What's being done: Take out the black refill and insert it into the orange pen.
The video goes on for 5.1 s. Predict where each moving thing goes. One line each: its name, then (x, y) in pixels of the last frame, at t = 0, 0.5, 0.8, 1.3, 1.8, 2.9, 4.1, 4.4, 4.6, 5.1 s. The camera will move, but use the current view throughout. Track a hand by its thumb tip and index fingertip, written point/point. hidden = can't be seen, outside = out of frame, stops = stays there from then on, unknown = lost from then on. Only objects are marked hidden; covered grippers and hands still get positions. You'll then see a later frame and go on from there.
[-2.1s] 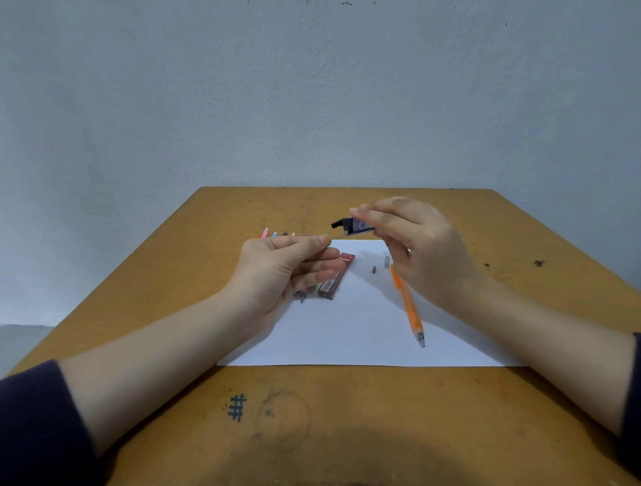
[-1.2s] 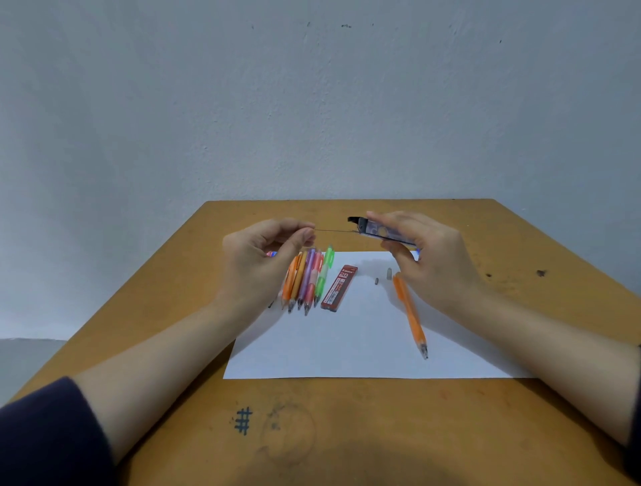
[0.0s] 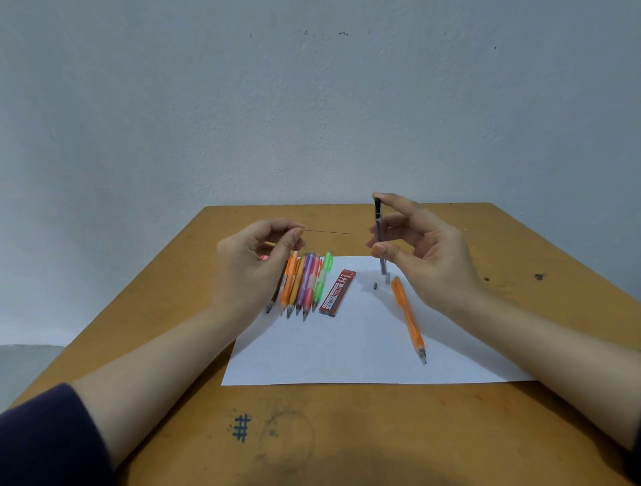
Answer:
blue lead refill case: (381, 238) (377, 246) (360, 295) (358, 318) (355, 314) (351, 289) stops
orange mechanical pencil: (410, 319) (410, 319) (410, 319) (410, 319) (410, 319) (410, 319) (410, 319) (421, 323) (415, 316) (377, 289)
thin black pencil lead: (330, 231) (330, 232) (328, 231) (329, 234) (328, 231) (349, 255) (382, 240) (391, 233) (394, 231) (388, 233)
left hand: (296, 233)/(301, 222) (297, 232)/(302, 223) (296, 234)/(299, 223) (297, 233)/(301, 225) (295, 232)/(299, 224) (324, 252)/(327, 241) (419, 301)/(379, 309) (420, 314)/(394, 315) (401, 315)/(395, 314) (361, 289)/(366, 282)
right hand: (376, 246)/(375, 198) (374, 252)/(373, 203) (352, 293)/(349, 256) (348, 305)/(343, 305) (346, 336)/(344, 302) (357, 262)/(355, 247) (395, 245)/(394, 245) (403, 237)/(403, 241) (408, 237)/(406, 239) (405, 240)/(399, 237)

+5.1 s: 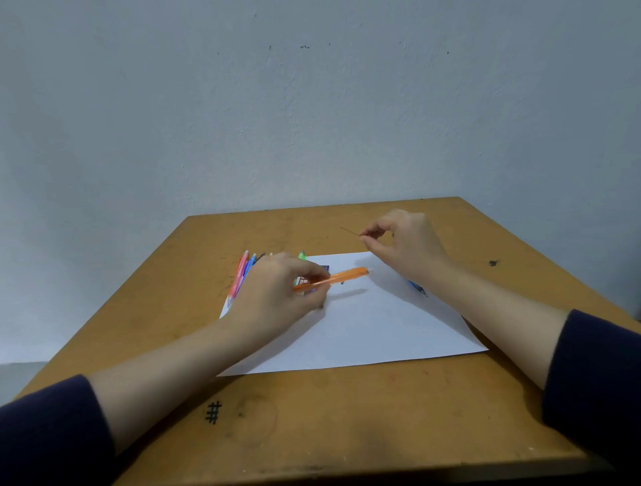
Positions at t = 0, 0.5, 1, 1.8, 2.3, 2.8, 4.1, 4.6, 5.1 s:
orange mechanical pencil: (324, 282) (281, 257) (277, 259) (279, 261) (276, 257) (279, 260) (271, 251) stops
thin black pencil lead: (351, 231) (341, 242) (338, 241) (336, 248) hidden hidden hidden hidden hidden
left hand: (323, 284)/(328, 277) (285, 260)/(292, 242) (282, 259)/(288, 245) (286, 263)/(292, 246) (282, 259)/(287, 247) (287, 262)/(292, 247) (280, 253)/(285, 245) stops
right hand: (366, 237)/(361, 235) (359, 245)/(352, 242) (356, 238)/(349, 237) (350, 242)/(343, 241) (354, 235)/(350, 235) (349, 240)/(344, 240) (350, 239)/(347, 206) (335, 264)/(319, 221) (333, 265)/(320, 227)

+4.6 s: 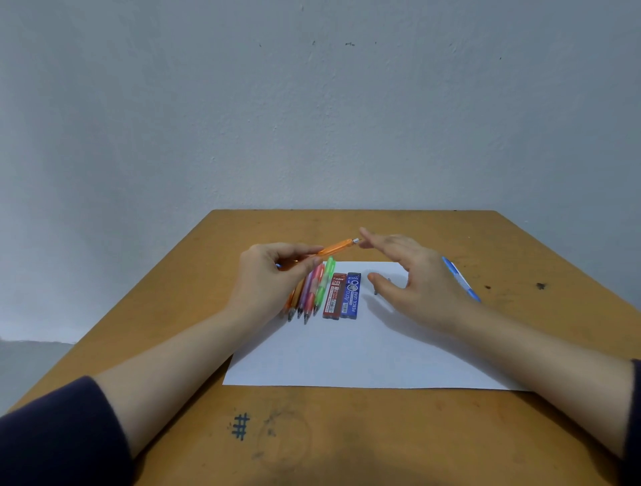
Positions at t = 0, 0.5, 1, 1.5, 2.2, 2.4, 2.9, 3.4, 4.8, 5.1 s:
orange mechanical pencil: (317, 255) (317, 255) (319, 253) (327, 261) (321, 256) (317, 256) (310, 247) (320, 261) (328, 270) (328, 266)
small gray pencil eraser: (376, 292) (376, 292) (376, 292) (376, 292) (376, 292) (376, 292) (375, 291) (375, 257) stops
left hand: (317, 257)/(322, 246) (317, 257)/(322, 247) (320, 257)/(324, 247) (327, 266)/(333, 254) (321, 260)/(326, 250) (318, 258)/(323, 248) (312, 252)/(316, 246) (320, 263)/(325, 254) (326, 274)/(330, 258) (327, 270)/(333, 256)
right hand: (373, 274)/(359, 226) (371, 274)/(358, 232) (371, 272)/(359, 228) (378, 249)/(375, 243) (379, 254)/(367, 237) (380, 267)/(370, 265) (375, 290)/(379, 289) (379, 251)/(382, 252) (378, 250)/(380, 258) (376, 251)/(375, 251)

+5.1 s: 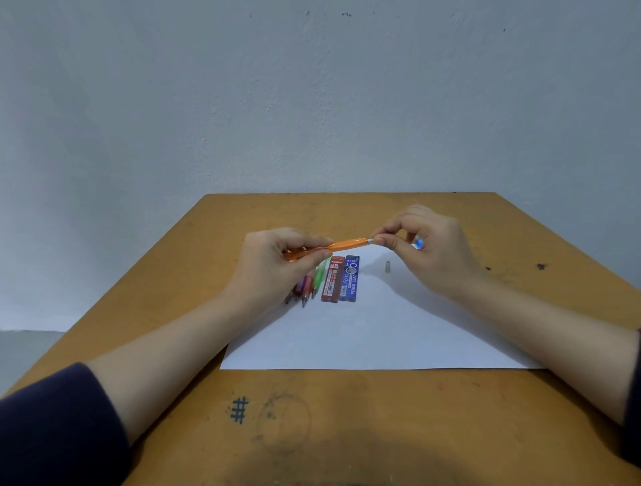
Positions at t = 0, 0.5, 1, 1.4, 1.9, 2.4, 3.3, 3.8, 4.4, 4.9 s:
orange mechanical pencil: (327, 248) (323, 244) (323, 245) (324, 246) (325, 247) (327, 247) (371, 247) (411, 248) stops
clear pencil end cap: (388, 267) (384, 260) (381, 253) (376, 237) (378, 232) (374, 235) (411, 205) (443, 206) (443, 208) (437, 207)
left hand: (325, 253)/(331, 238) (322, 249)/(327, 234) (322, 249)/(328, 234) (322, 251)/(330, 236) (324, 250)/(330, 238) (327, 253)/(331, 241) (347, 278)/(354, 262) (346, 240)/(394, 302) (346, 237)/(405, 305) (347, 238)/(404, 307)
right hand: (376, 233)/(374, 233) (378, 267)/(371, 251) (383, 253)/(376, 248) (380, 237)/(378, 226) (382, 229)/(383, 219) (377, 233)/(378, 223) (394, 211)/(389, 209) (434, 194)/(441, 231) (430, 202)/(443, 229) (429, 208)/(444, 229)

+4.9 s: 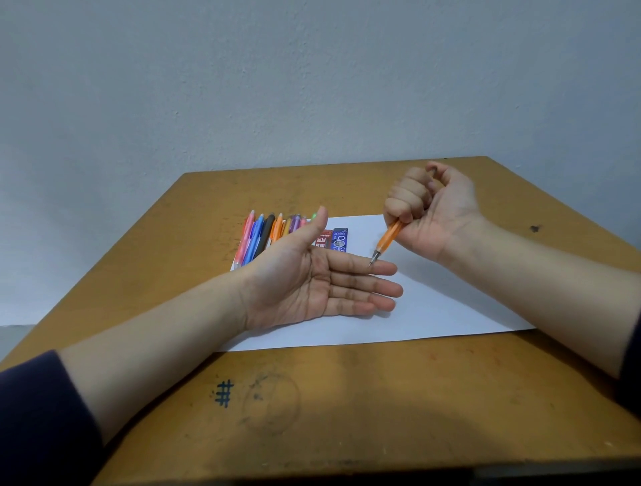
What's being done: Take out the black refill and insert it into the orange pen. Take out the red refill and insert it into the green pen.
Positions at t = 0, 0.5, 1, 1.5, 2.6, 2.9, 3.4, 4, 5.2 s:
orange mechanical pencil: (403, 217) (393, 214) (362, 219) (346, 207) (428, 234) (429, 235) (423, 229) (410, 215) (410, 215)
green mechanical pencil: (306, 245) (306, 245) (306, 245) (306, 245) (306, 245) (306, 245) (306, 245) (312, 238) (321, 199)
clear pencil end cap: (427, 167) (421, 166) (388, 166) (360, 150) (399, 203) (398, 209) (398, 209) (398, 209) hidden
left hand: (331, 207)/(394, 277) (346, 221)/(389, 278) (345, 238)/(363, 247) (343, 236)/(354, 237) (341, 264)/(341, 221) (339, 261)/(341, 221) (309, 237)/(309, 231) (317, 236)/(305, 239) (299, 210)/(299, 196)
right hand: (419, 171)/(434, 192) (414, 155)/(418, 186) (385, 158)/(363, 178) (350, 194)/(333, 186) (405, 222)/(403, 211) (406, 221)/(402, 205) (360, 223)/(352, 208) (327, 265)/(314, 235) (380, 197)/(377, 171)

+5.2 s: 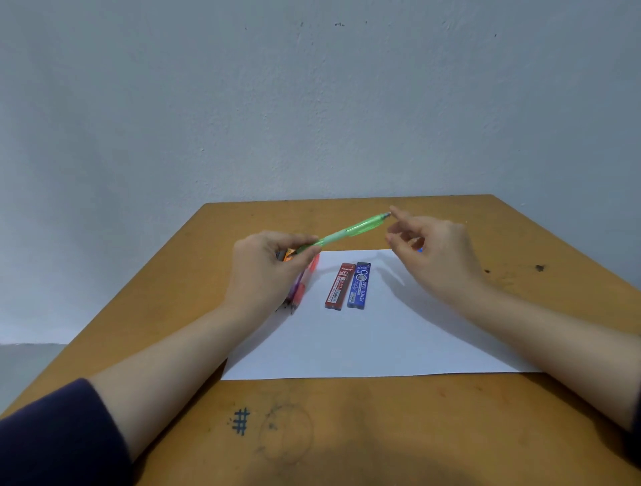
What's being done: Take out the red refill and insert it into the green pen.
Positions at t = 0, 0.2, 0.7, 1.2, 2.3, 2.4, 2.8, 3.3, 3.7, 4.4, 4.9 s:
green mechanical pencil: (335, 236) (332, 239) (331, 239) (309, 230) (327, 241) (328, 241) (324, 240) (317, 236) (318, 236) (334, 237) (346, 240)
clear pencil end cap: (387, 214) (387, 227) (387, 232) (382, 263) (379, 277) stops
small gray pencil eraser: hidden hidden hidden (359, 217) (381, 233) (385, 234) (391, 227) (388, 277) (383, 287) stops
left hand: (314, 245)/(315, 232) (311, 242)/(313, 228) (307, 240)/(310, 230) (287, 233)/(291, 225) (305, 240)/(308, 229) (306, 241)/(309, 230) (302, 240)/(307, 228) (295, 237)/(298, 226) (297, 238)/(300, 228) (319, 250)/(319, 243) (339, 248)/(323, 260)
right hand: (390, 234)/(387, 210) (393, 229)/(384, 214) (394, 230)/(384, 226) (393, 257)/(382, 259) (392, 233)/(387, 223) (389, 234)/(385, 229) (401, 223)/(397, 224) (391, 269)/(387, 270) (380, 284)/(383, 283) (379, 238)/(380, 212) (379, 227)/(385, 200)

